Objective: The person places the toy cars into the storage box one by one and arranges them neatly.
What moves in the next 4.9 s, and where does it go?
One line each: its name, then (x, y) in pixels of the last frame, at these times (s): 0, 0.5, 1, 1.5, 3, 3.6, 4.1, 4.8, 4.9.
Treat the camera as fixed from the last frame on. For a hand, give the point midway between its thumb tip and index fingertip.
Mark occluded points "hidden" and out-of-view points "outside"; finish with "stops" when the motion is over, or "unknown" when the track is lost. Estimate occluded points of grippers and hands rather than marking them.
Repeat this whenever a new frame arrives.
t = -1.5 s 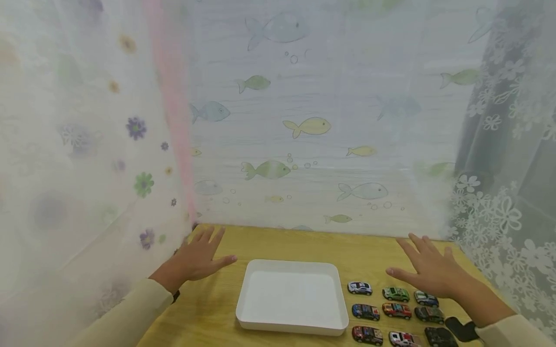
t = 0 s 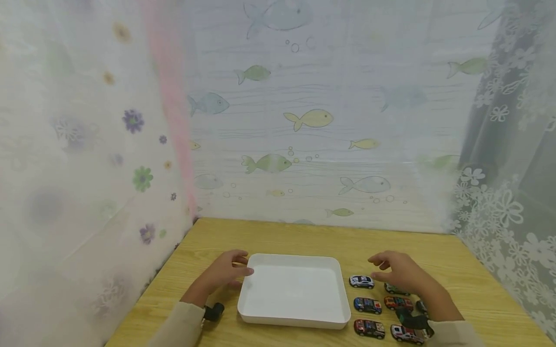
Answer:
white and blue toy car: (361, 281) (361, 281) (361, 281) (359, 282) (335, 262) (320, 261) (309, 263) (291, 266) (289, 267)
right hand: (366, 269) (364, 275) (360, 282) (359, 283) (336, 265) (321, 265) (311, 266) (292, 270) (291, 271)

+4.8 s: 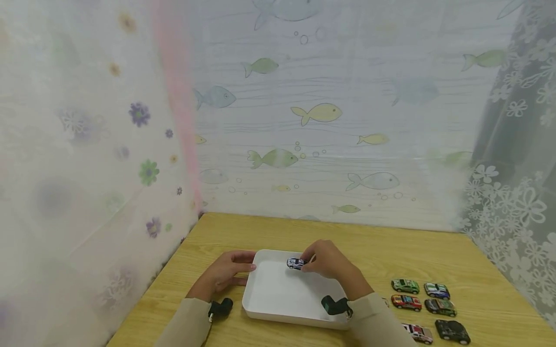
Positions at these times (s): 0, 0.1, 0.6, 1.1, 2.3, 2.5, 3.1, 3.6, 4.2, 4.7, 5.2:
white and blue toy car: (297, 263) (295, 264) (287, 266) (281, 268) (274, 270) stops
right hand: (298, 267) (297, 268) (289, 269) (283, 270) (276, 271) (276, 271) (276, 271) (279, 267) (297, 264) (317, 269) (340, 275)

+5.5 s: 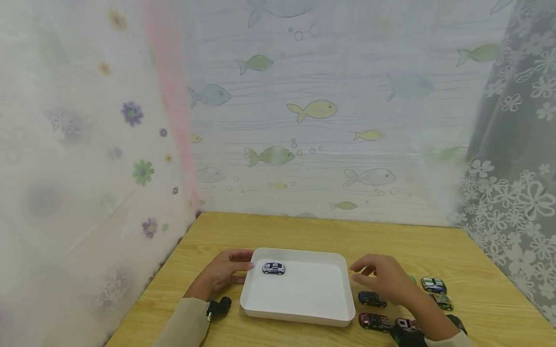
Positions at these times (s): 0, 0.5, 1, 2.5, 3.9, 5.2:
blue toy car with orange rear: (372, 299) (372, 299) (371, 298) (372, 299) (359, 279) (328, 263)
right hand: (348, 273) (359, 280) (368, 297) (371, 303) (356, 282) (327, 268)

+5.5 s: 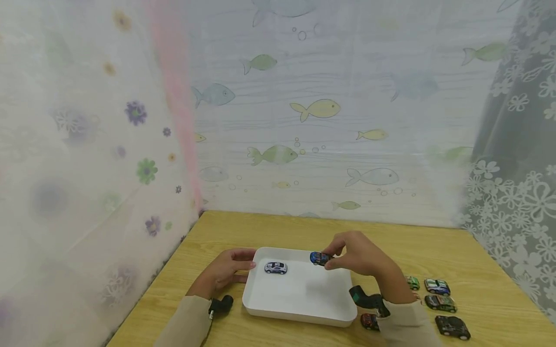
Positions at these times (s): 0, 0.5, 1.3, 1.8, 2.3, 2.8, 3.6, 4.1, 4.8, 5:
blue toy car with orange rear: (322, 258) (311, 255) (293, 264) (285, 268) (281, 274) (280, 281) (276, 280) (273, 281) stops
right hand: (321, 263) (309, 260) (292, 267) (283, 270) (280, 276) (282, 281) (279, 280) stops

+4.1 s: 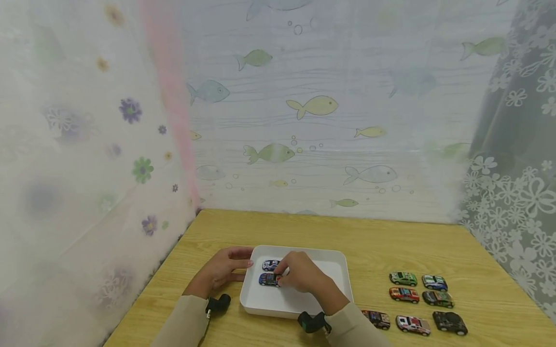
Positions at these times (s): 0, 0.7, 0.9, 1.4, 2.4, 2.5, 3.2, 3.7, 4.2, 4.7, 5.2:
right hand: (274, 280) (273, 279) (274, 278) (278, 275) (329, 274) (334, 275) (361, 290) (368, 303) (370, 318) stops

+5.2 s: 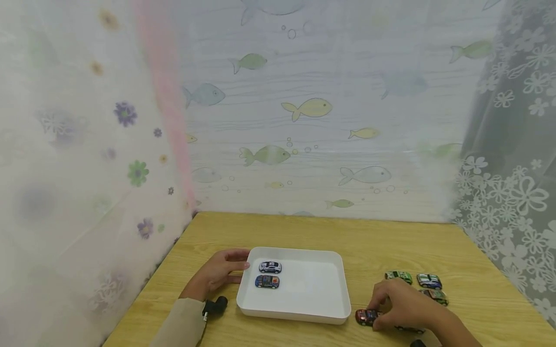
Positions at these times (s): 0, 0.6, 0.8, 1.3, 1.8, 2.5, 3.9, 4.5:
dark red and black toy car: (369, 317) (366, 312) (365, 311) (360, 305) (342, 294) (322, 284) (284, 279) (273, 285)
right hand: (367, 320) (365, 315) (364, 314) (358, 308) (341, 298) (321, 288) (286, 282) (274, 287)

